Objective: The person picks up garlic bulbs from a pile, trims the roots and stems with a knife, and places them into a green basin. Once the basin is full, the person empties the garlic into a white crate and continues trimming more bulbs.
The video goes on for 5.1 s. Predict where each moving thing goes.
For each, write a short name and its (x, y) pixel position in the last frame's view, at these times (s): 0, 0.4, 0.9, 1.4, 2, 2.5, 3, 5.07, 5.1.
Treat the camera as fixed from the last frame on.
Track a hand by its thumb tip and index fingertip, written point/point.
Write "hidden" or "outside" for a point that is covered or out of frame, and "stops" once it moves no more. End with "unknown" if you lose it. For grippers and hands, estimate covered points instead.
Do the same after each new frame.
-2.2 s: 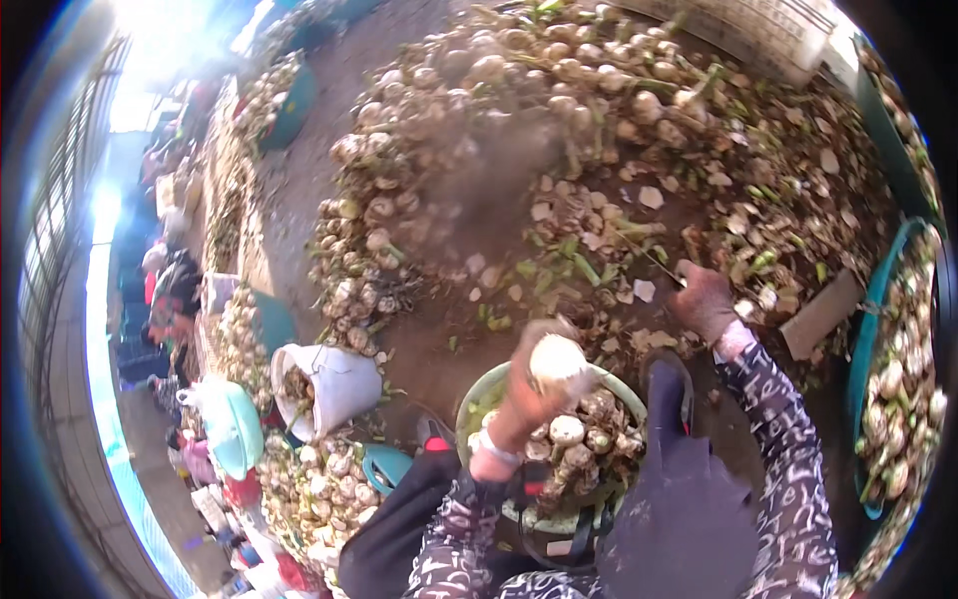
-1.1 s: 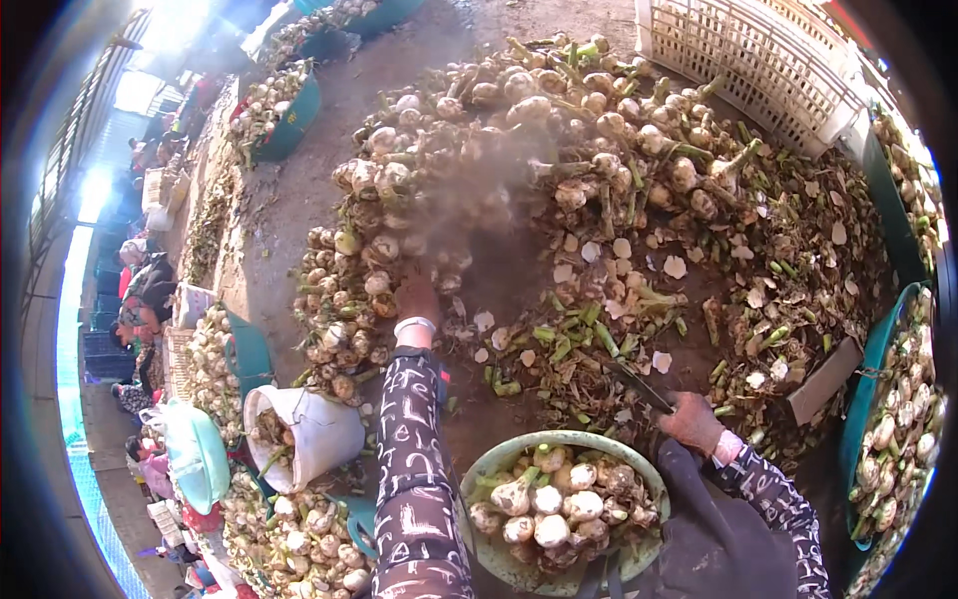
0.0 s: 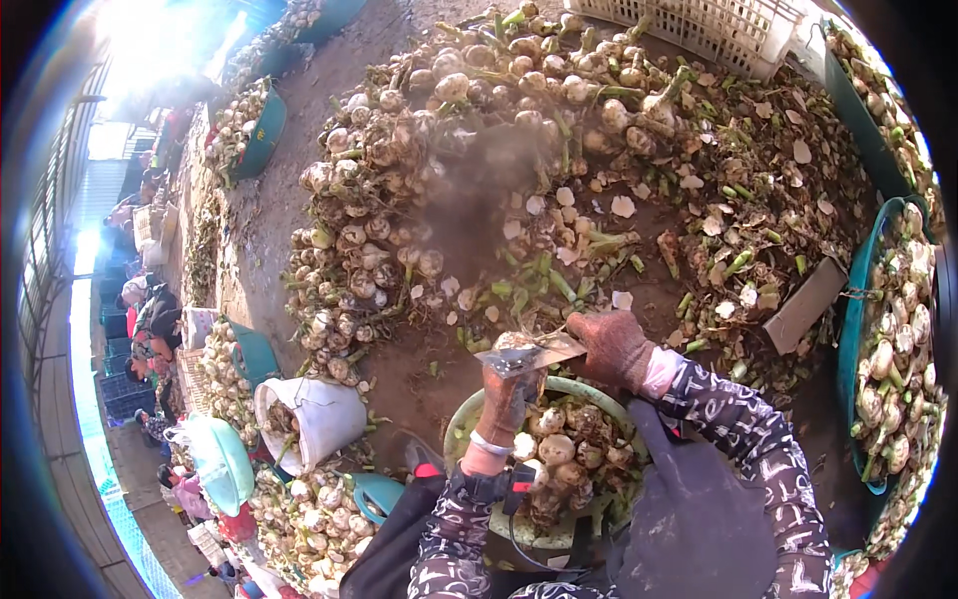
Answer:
metal knife: (531, 355) (611, 302) (564, 263) (583, 343) (559, 319) (554, 333) (607, 291) stops
garlic bulb: (513, 347) (514, 343) (484, 352) hidden hidden hidden hidden hidden hidden
garlic bulb: hidden hidden hidden hidden (488, 318) (520, 364) (483, 344) hidden hidden
garlic bulb: (430, 264) (430, 264) (430, 264) (430, 264) (430, 264) (430, 264) (430, 264) (529, 339) (527, 332)
left hand: (519, 361)/(531, 350) (539, 347)/(501, 310) (466, 351)/(478, 332) (360, 268)/(358, 265) (510, 321)/(506, 295) (546, 369)/(536, 347) (484, 337)/(487, 326) (553, 352)/(526, 307) (543, 342)/(513, 300)
right hand: (562, 351)/(580, 328) (621, 322)/(632, 314) (561, 304)/(557, 300) (597, 364)/(602, 356) (567, 325)/(581, 319) (578, 338)/(592, 326) (615, 309)/(628, 308) (629, 297)/(646, 298) (621, 305)/(634, 303)

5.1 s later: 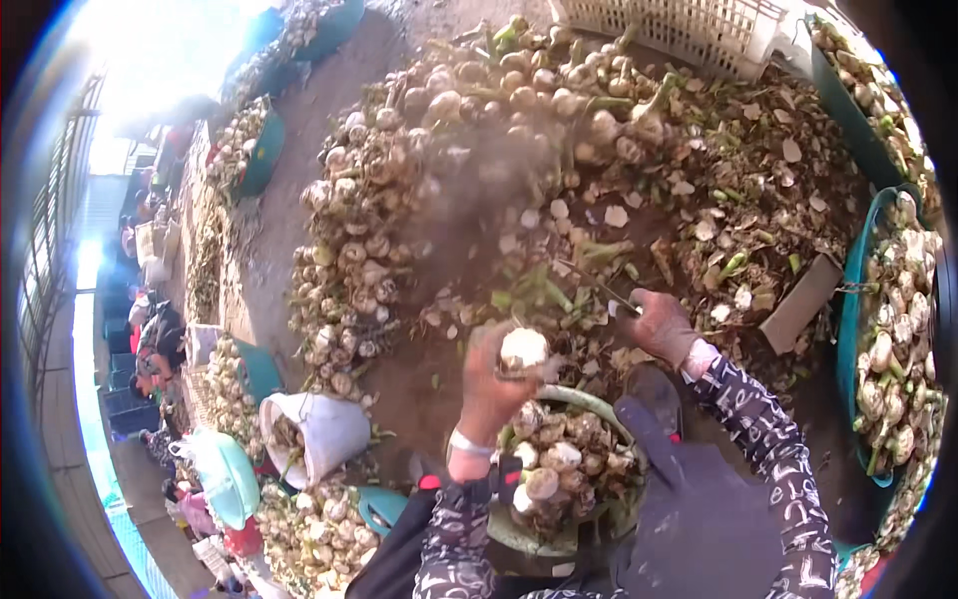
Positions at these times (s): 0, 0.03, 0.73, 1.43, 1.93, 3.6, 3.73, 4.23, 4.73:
metal knife: (605, 291) (604, 295) (578, 339) (637, 352) (599, 343) (551, 308) (579, 358) (627, 356) (608, 337)
garlic bulb: (522, 350) (520, 344) (487, 361) hidden hidden hidden hidden hidden hidden
garlic bulb: hidden hidden hidden (459, 260) (449, 278) (496, 359) (522, 413) hidden hidden
left hand: (547, 363)/(519, 319) (538, 353)/(506, 312) (477, 353)/(506, 342) (462, 260)/(441, 246) (463, 295)/(439, 270) (489, 355)/(500, 340) (531, 422)/(536, 383) (380, 290)/(362, 285) (464, 345)/(435, 314)
right hand: (622, 304)/(639, 304) (614, 312)/(628, 310) (600, 356)/(603, 356) (643, 369)/(648, 362) (611, 367)/(616, 357) (576, 329)/(578, 327) (600, 368)/(603, 359) (641, 374)/(645, 362) (621, 356)/(629, 351)

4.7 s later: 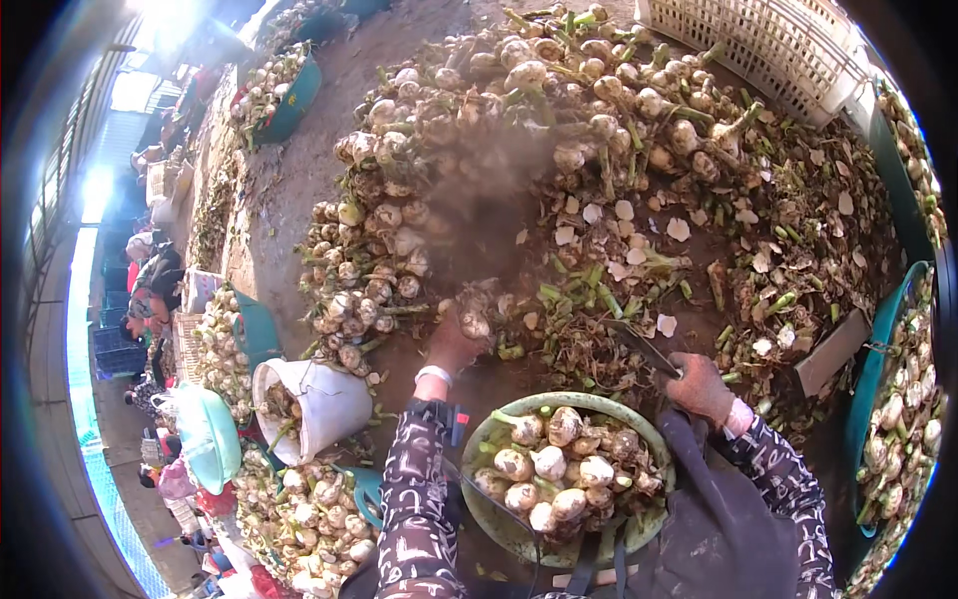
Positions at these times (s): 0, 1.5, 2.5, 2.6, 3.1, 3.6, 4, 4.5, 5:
metal knife: (650, 353) (611, 290) (653, 365) (643, 365) (643, 364) (636, 369) (627, 351) (547, 380) (678, 310)
large garlic bulb: (476, 320) (512, 383) (558, 531) stops
small garlic bulb: (457, 361) (457, 361) (457, 361) (457, 361) (352, 377) hidden hidden hidden hidden
garlic bulb: hidden hidden hidden hidden hidden hidden (383, 361) (535, 355) (576, 386)
left hand: (490, 337)/(462, 299) (481, 364)/(509, 347) (417, 316)/(414, 305) (454, 352)/(438, 330) (398, 357)/(381, 343) (344, 367)/(337, 371) (391, 363)/(386, 348) (568, 375)/(534, 325) (605, 412)/(579, 348)
right hand: (661, 375)/(666, 370) (621, 317)/(632, 320) (663, 386)/(664, 375) (655, 385)/(658, 374) (655, 385)/(660, 370) (639, 386)/(649, 374) (638, 376)/(643, 366) (596, 385)/(611, 364) (672, 320)/(688, 317)

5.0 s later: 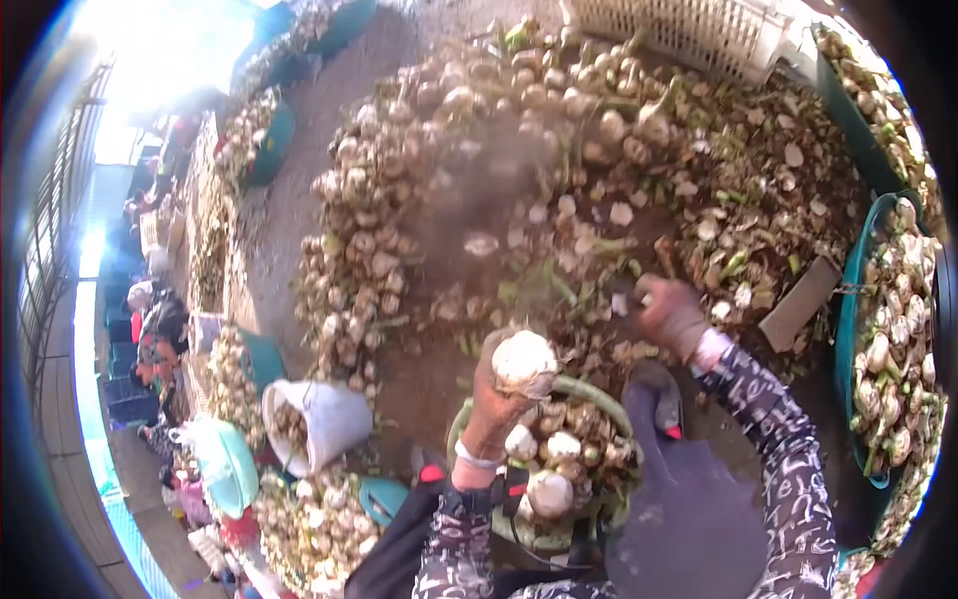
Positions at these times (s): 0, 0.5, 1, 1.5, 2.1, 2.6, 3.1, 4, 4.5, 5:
metal knife: (629, 288) (536, 276) (600, 332) (560, 334) (492, 380) (521, 364) (687, 279) (560, 317) (584, 325) (508, 358)
garlic bulb: (524, 362) (476, 379) hidden hidden hidden hidden hidden hidden hidden hidden
garlic bulb with thick stem: hidden hidden hidden (359, 364) (476, 362) (502, 359) (531, 416) (501, 379) (619, 489) (619, 489)
garlic bulb: hidden hidden hidden (467, 289) (467, 289) (467, 289) (467, 289) (467, 289) (459, 292) (509, 333)
left hand: (551, 381)/(526, 329) (441, 371)/(467, 349) (389, 340)/(358, 319) (391, 353)/(375, 333) (502, 390)/(478, 340) (496, 378)/(515, 347) (527, 404)/(538, 377) (461, 376)/(489, 355) (477, 298)/(459, 269) (527, 352)/(516, 312)
right hand: (622, 296)/(641, 293) (549, 313)/(566, 306) (621, 346)/(628, 339) (592, 347)/(600, 338) (529, 377)/(540, 355) (545, 367)/(563, 340) (666, 301)/(677, 293) (578, 332)/(574, 322) (607, 344)/(614, 341) (553, 362)/(569, 339)

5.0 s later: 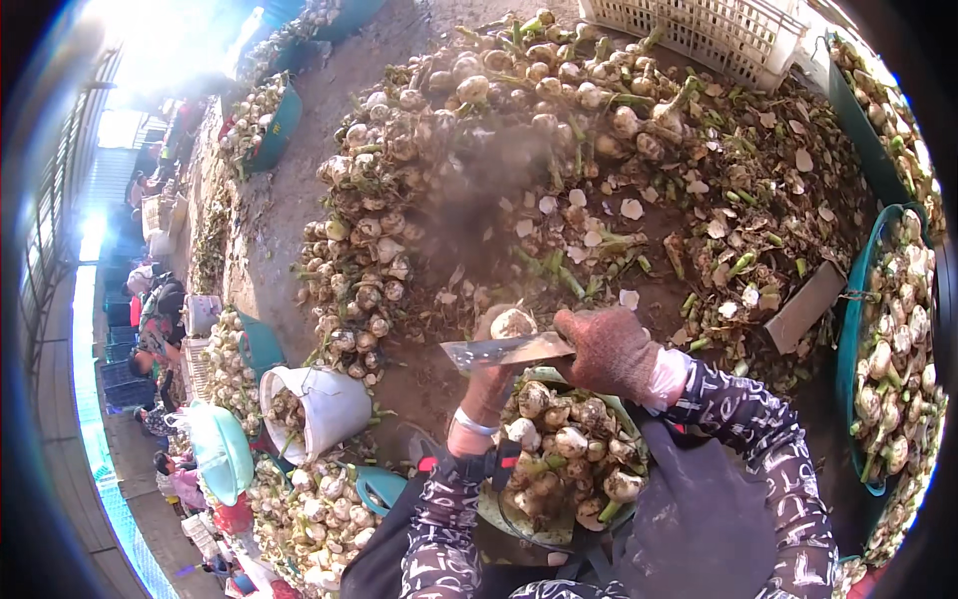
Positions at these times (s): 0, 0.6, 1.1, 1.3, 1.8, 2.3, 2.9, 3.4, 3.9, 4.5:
metal knife: (509, 350) (590, 311) (592, 340) (614, 320) (590, 316) (489, 375) (601, 300) (596, 342) (620, 339) (504, 368)
garlic bulb: (510, 325) (488, 344) (524, 420) hidden hidden hidden hidden hidden hidden hidden
garlic bulb: hidden hidden hidden hidden (426, 332) (490, 353) (495, 336) (541, 425) hidden hidden
left hand: (529, 345)/(517, 304) (514, 345)/(488, 324) (528, 424)/(533, 382) (431, 355)/(411, 325) (432, 328)/(427, 317) (519, 362)/(499, 337) (521, 331)/(503, 316) (543, 405)/(542, 374) (403, 353)/(387, 355) (535, 361)/(513, 333)
right hand: (555, 355)/(570, 333) (606, 330)/(618, 327) (613, 359)/(615, 349) (621, 343)/(627, 337) (602, 339)/(609, 332) (538, 368)/(547, 346) (619, 319)/(628, 315) (617, 342)/(619, 334) (627, 356)/(633, 347) (552, 372)/(565, 350)

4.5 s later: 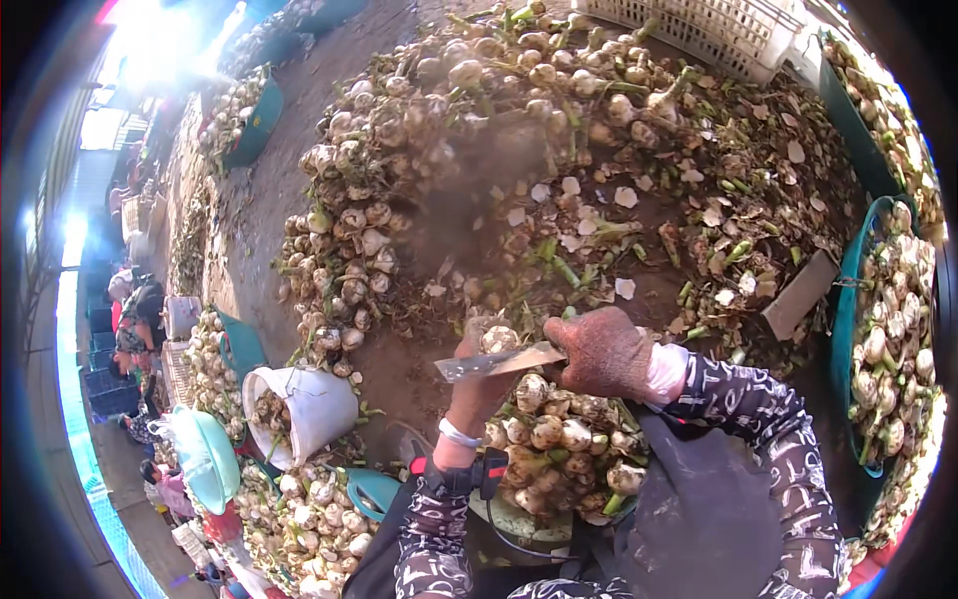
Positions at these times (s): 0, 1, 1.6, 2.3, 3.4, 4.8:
metal knife: (501, 361) (611, 285) (613, 328) (602, 320) (593, 280) (517, 350)
garlic bulb: (498, 341) (540, 349) (553, 390) hidden hidden hidden
garlic bulb: hidden hidden hidden (395, 340) (509, 353) (569, 470)
left hand: (532, 353)/(509, 324) (562, 362)/(533, 330) (553, 399)/(551, 368) (409, 343)/(391, 325) (527, 356)/(495, 320) (471, 367)/(439, 331)
right hand: (553, 363)/(565, 340) (628, 286)/(645, 288) (621, 334)/(620, 324) (614, 338)/(622, 332) (609, 298)/(625, 295) (551, 354)/(552, 337)

